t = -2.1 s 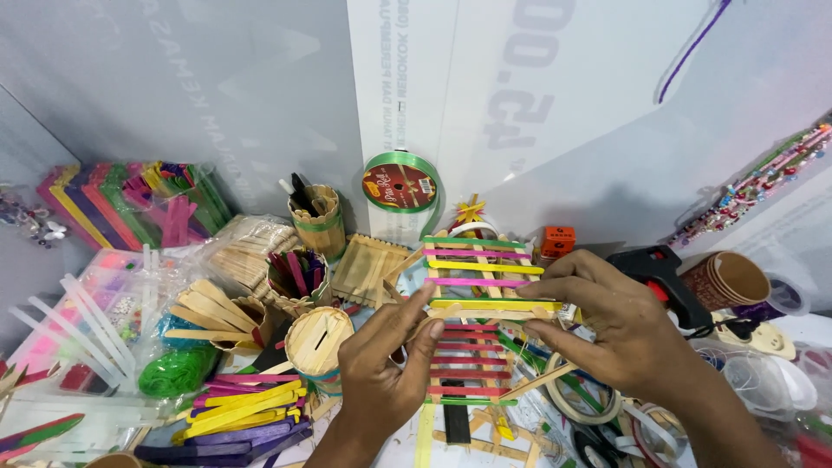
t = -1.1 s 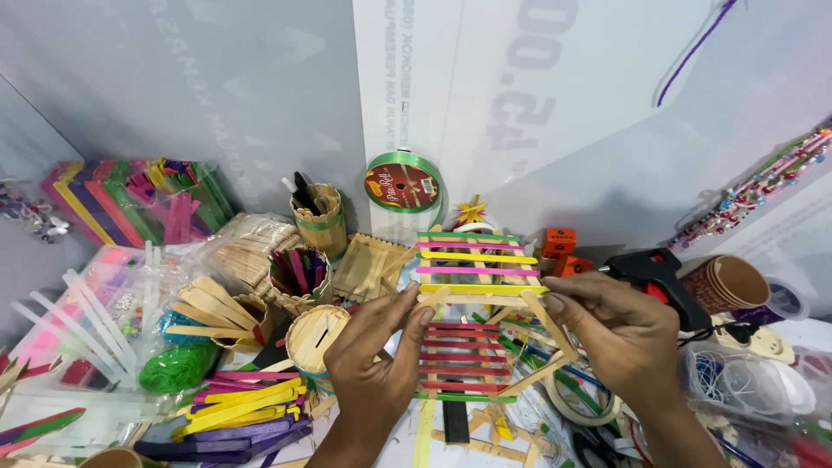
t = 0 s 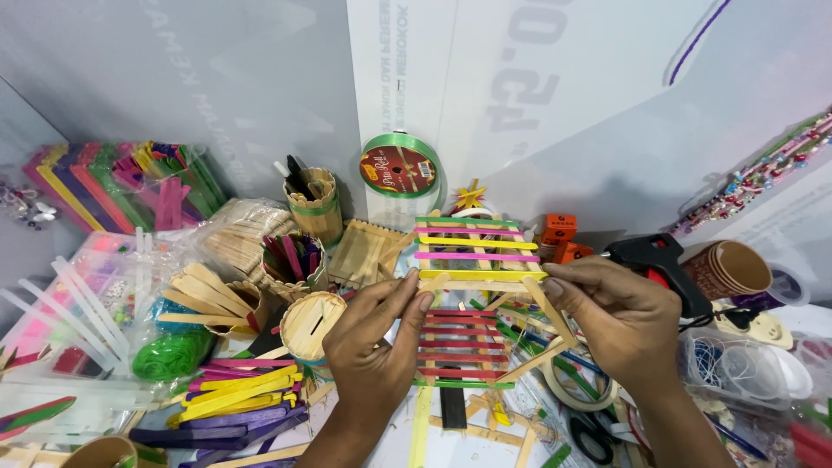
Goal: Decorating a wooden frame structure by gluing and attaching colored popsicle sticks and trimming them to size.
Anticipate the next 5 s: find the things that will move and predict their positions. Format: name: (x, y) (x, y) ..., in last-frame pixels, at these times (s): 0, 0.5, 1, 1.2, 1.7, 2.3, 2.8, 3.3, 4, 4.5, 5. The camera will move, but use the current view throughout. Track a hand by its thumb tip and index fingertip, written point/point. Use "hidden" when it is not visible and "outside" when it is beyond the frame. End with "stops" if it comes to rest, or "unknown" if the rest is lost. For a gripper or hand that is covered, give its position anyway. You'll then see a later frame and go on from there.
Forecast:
colorful popsicle stick frame: (471, 302) (472, 301) (473, 303) (474, 304) (478, 306) (475, 310) (480, 315) (491, 319) (475, 321) stops
yellow popsicle stick: (478, 243) (478, 243) (478, 243) (478, 243) (478, 243) (478, 243) (478, 243) (504, 282) (487, 283) (477, 275) (487, 264)
left hand: (429, 300)/(413, 271) (428, 300)/(412, 270) (429, 302)/(415, 271) (430, 304)/(412, 267) (442, 315)/(423, 278) (444, 318)/(426, 284) (452, 328)/(440, 287) (455, 340)/(451, 290) (419, 285)/(420, 257) (428, 258)/(426, 281) (430, 256)/(428, 265)
right hand: (548, 287)/(549, 268) (551, 287)/(550, 267) (560, 289)/(552, 269) (560, 292)/(551, 276) (503, 315)/(519, 279) (515, 319)/(514, 285) (540, 309)/(530, 305) (527, 282)/(514, 281) (513, 285)/(513, 289) (508, 282)/(504, 283) (513, 276)/(510, 279)

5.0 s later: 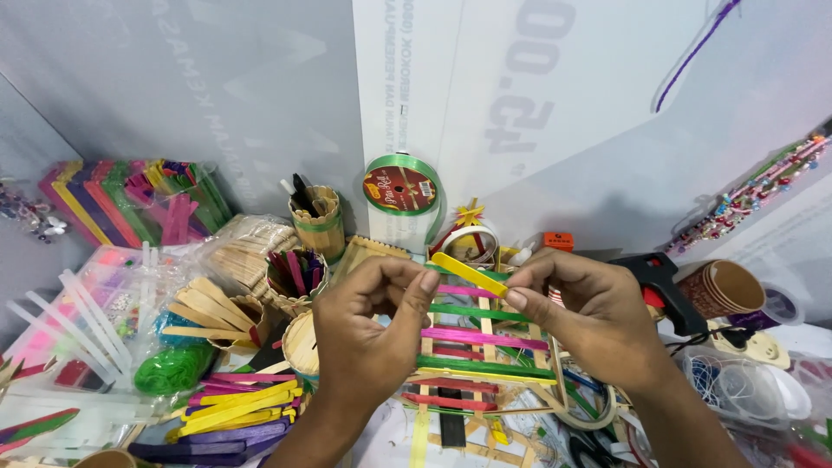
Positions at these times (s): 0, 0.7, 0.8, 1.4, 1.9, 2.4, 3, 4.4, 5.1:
yellow popsicle stick: (486, 282) (476, 280) (478, 277) (500, 224) (479, 261) stops
left hand: (432, 274)/(430, 283) (435, 269)/(440, 273) (432, 264)/(434, 275) (408, 270)/(411, 299) (395, 254)/(404, 244) (439, 278)/(442, 248) (441, 285)/(436, 244) (425, 249)/(435, 251) (421, 252)/(435, 258)
right hand: (512, 293)/(509, 296) (501, 292)/(496, 293) (502, 289)/(499, 290) (523, 237)/(520, 236) (506, 268)/(497, 267) (505, 269)/(494, 267) (500, 259)/(493, 261) (529, 267)/(509, 264) (532, 266)/(516, 259)

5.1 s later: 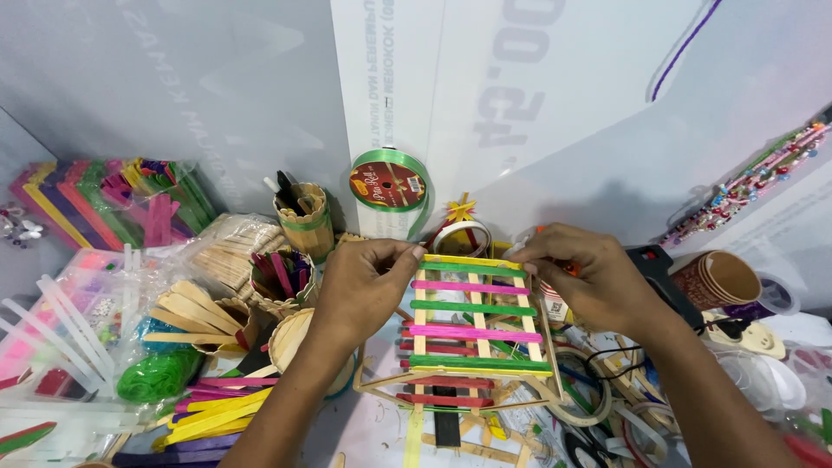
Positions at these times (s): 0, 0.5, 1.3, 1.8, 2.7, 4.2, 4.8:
colorful popsicle stick frame: (471, 333) (472, 333) (472, 331) (473, 331) (482, 333) (489, 337) (489, 337)
yellow popsicle stick: (472, 261) (474, 262) (473, 261) (473, 261) (482, 242) (519, 253) (499, 254)
left hand: (410, 251)/(426, 257) (411, 250)/(423, 251) (427, 260)/(436, 257) (405, 257)/(419, 252) (427, 278)/(424, 260) (449, 251)/(459, 254) (452, 299)/(443, 251)
right hand: (526, 263)/(509, 257) (532, 264)/(515, 257) (512, 265)/(498, 263) (537, 261)/(518, 258) (541, 220)/(536, 223) (512, 270)/(502, 245) (501, 255)/(494, 251)

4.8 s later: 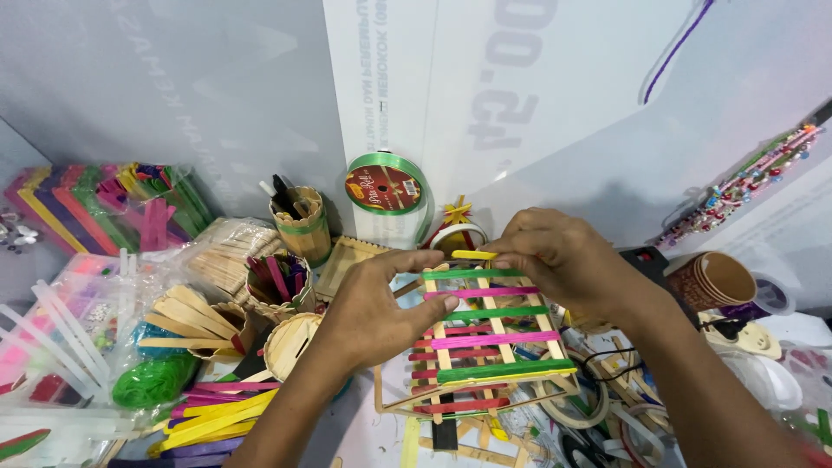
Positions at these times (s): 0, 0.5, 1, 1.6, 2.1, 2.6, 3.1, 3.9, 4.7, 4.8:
yellow popsicle stick: (494, 256) (484, 260) (479, 265) (485, 263) stops
left hand: (447, 302)/(439, 254) (447, 298)/(438, 256) (458, 302)/(452, 259) (452, 291)/(440, 260) (443, 305)/(424, 262) (444, 314)/(424, 271) (441, 318)/(429, 249) (439, 319)/(431, 262) (439, 316)/(417, 242) (426, 311)/(400, 235)
right hand: (496, 257)/(489, 254) (486, 261)/(477, 262) (475, 266)/(469, 270) (528, 263)/(509, 257) (535, 266)/(517, 258) (525, 265)/(505, 258) (537, 259)/(513, 258) (530, 265)/(511, 261) (547, 259)/(519, 250) (555, 264)/(529, 245)

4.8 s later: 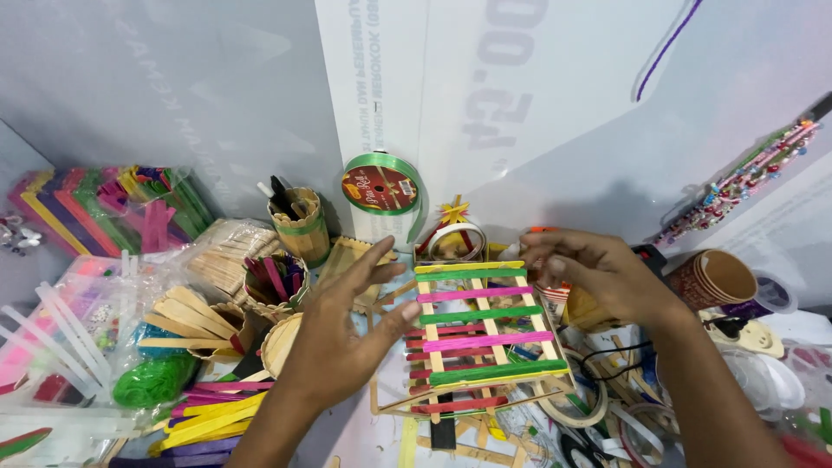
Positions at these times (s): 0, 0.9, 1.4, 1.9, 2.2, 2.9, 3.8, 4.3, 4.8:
colorful popsicle stick frame: (480, 339) (472, 325) (468, 314) (470, 338) (472, 339) (467, 338) (464, 337) (463, 356) (467, 343)
left hand: (417, 310)/(392, 234) (431, 372)/(403, 236) (443, 336)/(412, 216) (424, 297)/(423, 249) (427, 298)/(425, 252) (417, 307)/(417, 253) (413, 300)/(414, 259) (420, 438)/(421, 244) (427, 434)/(413, 242)
right hand: (549, 262)/(523, 244) (535, 353)/(523, 237) (528, 318)/(515, 232) (528, 402)/(524, 249) (549, 335)/(525, 252) (518, 269)/(506, 267) (537, 263)/(529, 262) (535, 275)/(529, 267) (527, 273)/(520, 275)

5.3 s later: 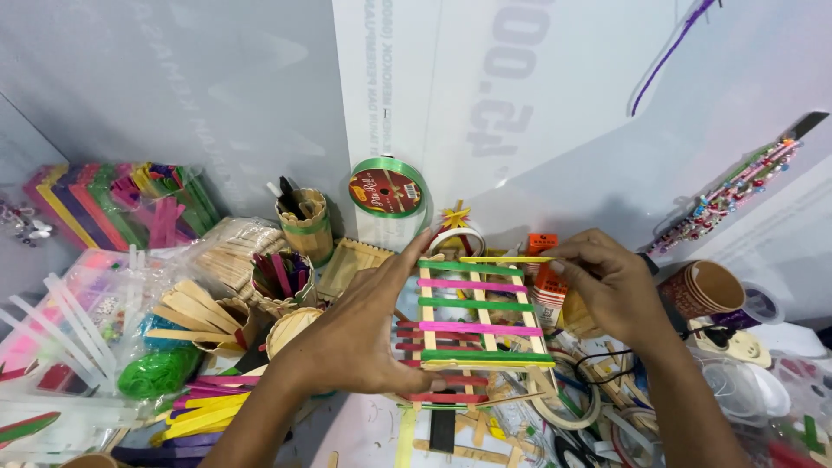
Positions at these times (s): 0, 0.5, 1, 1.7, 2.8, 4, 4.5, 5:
yellow popsicle stick: (515, 260) (530, 263) (497, 268) (449, 262) (406, 289) (422, 303) (444, 316) (461, 329)
black-handled scissors: (578, 454) (578, 454) (578, 454) (578, 454) (578, 448) (681, 341) (517, 319) (523, 317)
left hand: (447, 385)/(433, 222) (432, 403)/(417, 235) (490, 300)/(484, 235) (455, 263)/(461, 227) (426, 252)/(432, 244) (454, 261)/(462, 241) (474, 277)/(477, 259) (495, 291)/(496, 281)
right hand: (557, 266)/(547, 257) (578, 294)/(566, 273) (510, 334)/(502, 321) (516, 319)/(508, 308) (597, 462)/(576, 433) (684, 401)/(659, 323) (525, 369)/(494, 313) (522, 369)/(502, 312)

